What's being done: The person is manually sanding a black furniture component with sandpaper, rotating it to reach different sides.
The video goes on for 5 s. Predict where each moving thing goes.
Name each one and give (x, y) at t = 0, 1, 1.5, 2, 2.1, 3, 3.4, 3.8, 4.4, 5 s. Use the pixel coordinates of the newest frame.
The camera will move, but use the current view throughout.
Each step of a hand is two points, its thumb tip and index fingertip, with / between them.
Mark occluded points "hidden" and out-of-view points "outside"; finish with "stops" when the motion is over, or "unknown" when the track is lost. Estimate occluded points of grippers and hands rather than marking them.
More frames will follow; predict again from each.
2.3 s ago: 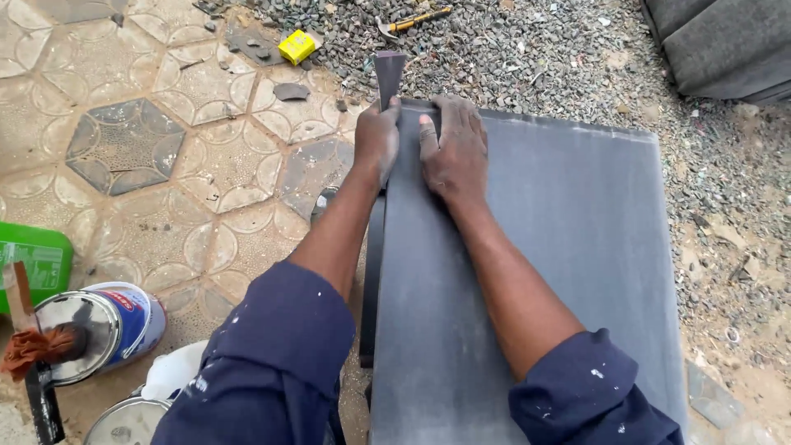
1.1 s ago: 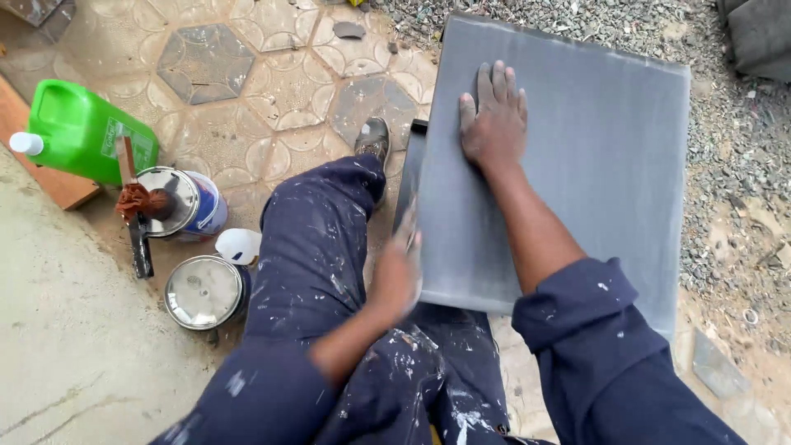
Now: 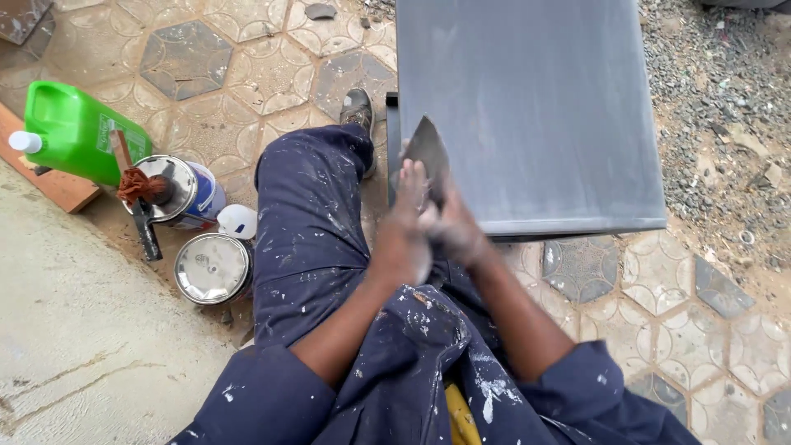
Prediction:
black wooden cabinet: (525, 111) (505, 126) (509, 108) (510, 103) (511, 100) (514, 119) (511, 125) (510, 125) (511, 112) (522, 102)
folded grey sandpaper sheet: (425, 155) (554, 216) (490, 230) (455, 239) (428, 242) (424, 239) (436, 241) (468, 241) (652, 223) (605, 210)
left hand: (418, 194)/(409, 159) (405, 198)/(409, 209) (406, 199)/(411, 200) (402, 202)/(400, 207) (402, 201)/(400, 208) (391, 194)/(393, 204) (394, 196)/(394, 206) (394, 196)/(394, 204) (428, 216)/(422, 180) (455, 204)/(438, 164)
right hand: (426, 193)/(431, 129) (571, 247)/(552, 197) (481, 259)/(464, 218) (456, 265)/(441, 232) (410, 279)/(386, 243) (415, 262)/(408, 250) (438, 262)/(416, 235) (478, 257)/(461, 239) (656, 244)/(657, 206) (588, 241)/(589, 195)

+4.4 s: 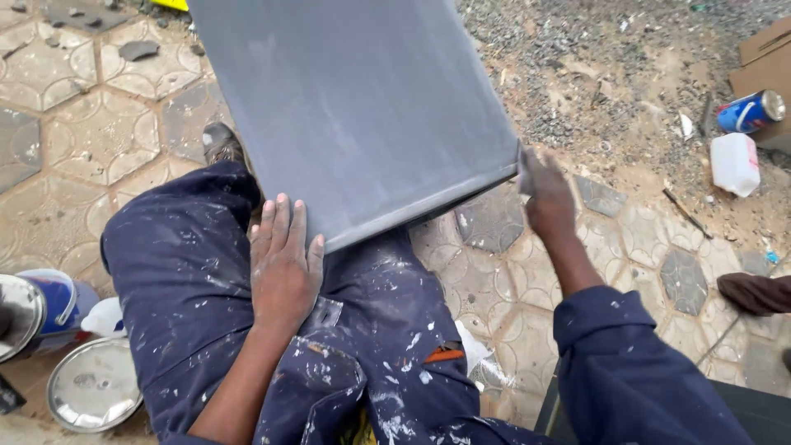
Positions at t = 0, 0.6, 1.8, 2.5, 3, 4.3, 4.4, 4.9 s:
black wooden cabinet: (358, 111) (368, 98) (327, 41) (318, 10) (335, 21) (374, 98) (380, 94) (396, 91)
folded grey sandpaper sheet: (525, 171) (483, 173) outside outside outside outside outside outside
left hand: (319, 238)/(300, 204) (344, 215)/(313, 182) outside outside outside (212, 29)/(245, 53) (218, 28)/(243, 47) (241, 50)/(244, 65)
right hand: (535, 187)/(524, 154) (480, 205)/(465, 164) (273, 12)/outside (308, 11)/outside outside outside outside outside

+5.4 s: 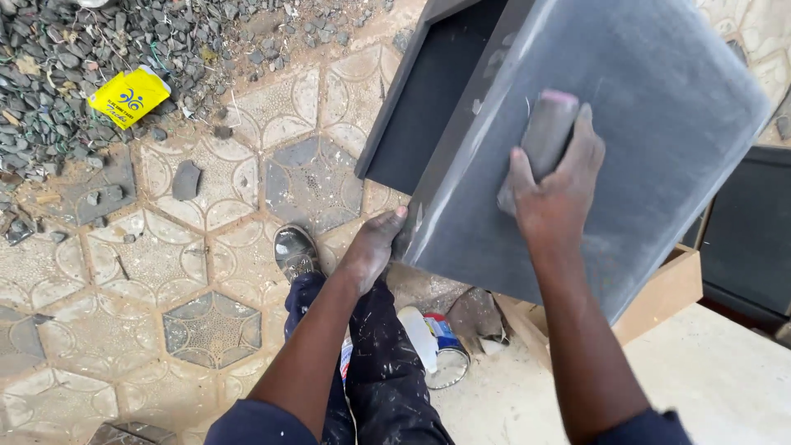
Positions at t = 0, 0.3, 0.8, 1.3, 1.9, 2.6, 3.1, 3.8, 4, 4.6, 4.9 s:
black wooden cabinet: (575, 142) (569, 151) (579, 153) (578, 155) (582, 151) (580, 141) (606, 156) (615, 150) (632, 142) (637, 149) (632, 142)
folded grey sandpaper sheet: (544, 138) (496, 238) (454, 233) (435, 252) (427, 263) (436, 239) (465, 232) (454, 187) (415, 256) (425, 197) (404, 263)
left hand: (406, 208)/(413, 228) (404, 207)/(411, 227) (421, 174)/(417, 209) (421, 176)/(422, 214) (421, 179)/(418, 217) (417, 175)/(419, 208) (469, 213)/(415, 186) (474, 175)/(432, 162) (439, 236)/(403, 236) (451, 191)/(421, 190) (420, 260)/(385, 264)
right hand: (514, 152)/(590, 107) (529, 232)/(545, 204) (442, 220)/(497, 212) (432, 230)/(445, 249) (425, 228)/(446, 245) (425, 214)/(455, 229) (481, 206)/(476, 200) (529, 152)/(539, 137) stops

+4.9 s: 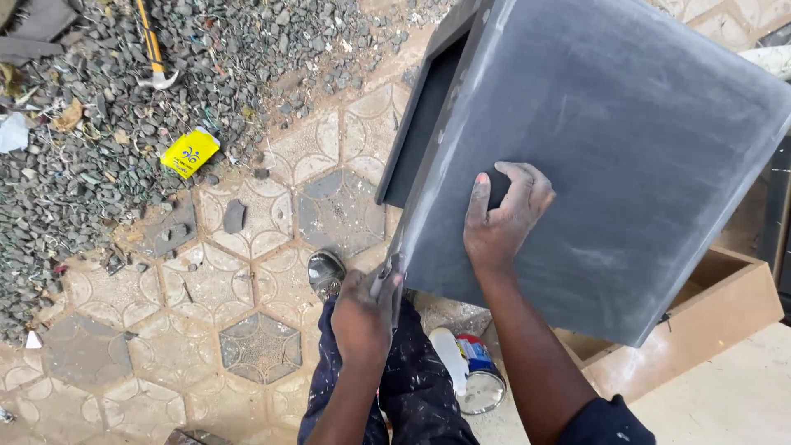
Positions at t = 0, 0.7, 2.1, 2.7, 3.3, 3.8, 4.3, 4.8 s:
black wooden cabinet: (587, 161) (588, 171) (602, 156) (610, 147) (627, 131) (617, 133) stops
folded grey sandpaper sheet: (388, 284) (406, 226) (453, 101) (462, 123) (495, 69) (486, 85) (476, 56) outside
left hand: (400, 282)/(373, 285) (421, 224)/(397, 224) (459, 113)/(440, 111) (471, 93)/(446, 105) (525, 15)/(479, 44) (511, 43)/(467, 55) (500, 26)/(460, 50) outside
right hand: (484, 179)/(496, 167) (481, 179)/(494, 170) (544, 51)/(597, 6) (546, 53)/(598, 9) (546, 55)/(599, 11) outside outside outside

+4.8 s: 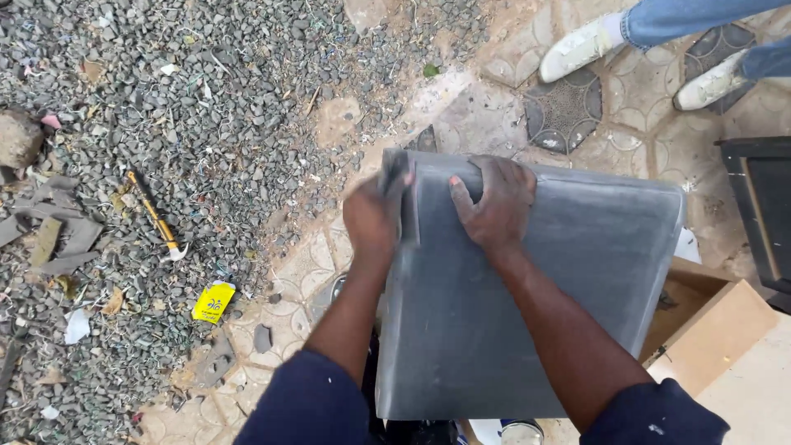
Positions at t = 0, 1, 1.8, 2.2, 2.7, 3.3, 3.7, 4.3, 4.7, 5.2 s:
folded grey sandpaper sheet: (399, 192) (405, 225) (410, 213) (374, 174) (392, 293) (390, 302) (381, 293) (405, 275) (411, 276) (406, 260)
left hand: (414, 180)/(394, 191) (405, 210)/(382, 216) (414, 203)/(391, 204) (381, 168)/(359, 173) (423, 311)/(420, 275) (421, 308)/(421, 274) (416, 292)/(413, 257) (450, 289)/(437, 257) (428, 272)/(391, 263) (411, 253)/(396, 251)
right hand: (451, 178)/(472, 163) (438, 205)/(457, 184) (439, 204)/(460, 187) (445, 206)/(459, 186) stops

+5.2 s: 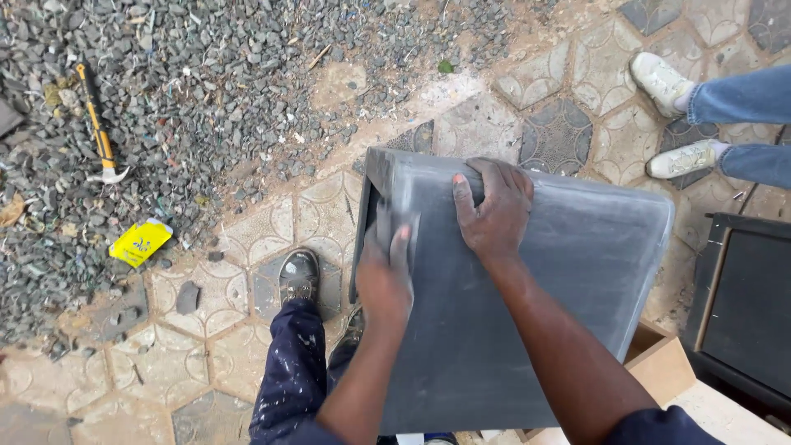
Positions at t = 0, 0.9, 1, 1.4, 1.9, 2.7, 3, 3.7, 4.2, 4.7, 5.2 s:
black wooden cabinet: (509, 290) (511, 294) (510, 290) (506, 292) (503, 290) (486, 280) (480, 274) (480, 280) (481, 286) (492, 286) (487, 284)
folded grey sandpaper sheet: (395, 232) (385, 188) (387, 173) (390, 169) (394, 194) (379, 177) (383, 295) (376, 238) (380, 243) (381, 224) (382, 247)
left hand: (406, 224)/(385, 222) (398, 191)/(386, 196) (401, 175)/(390, 185) (406, 172)/(386, 167) (407, 197)/(383, 189) (386, 178)/(370, 162) (374, 291)/(365, 274) (384, 246)/(383, 222) (393, 249)/(391, 224) (386, 237)/(383, 217) (386, 263)/(387, 242)

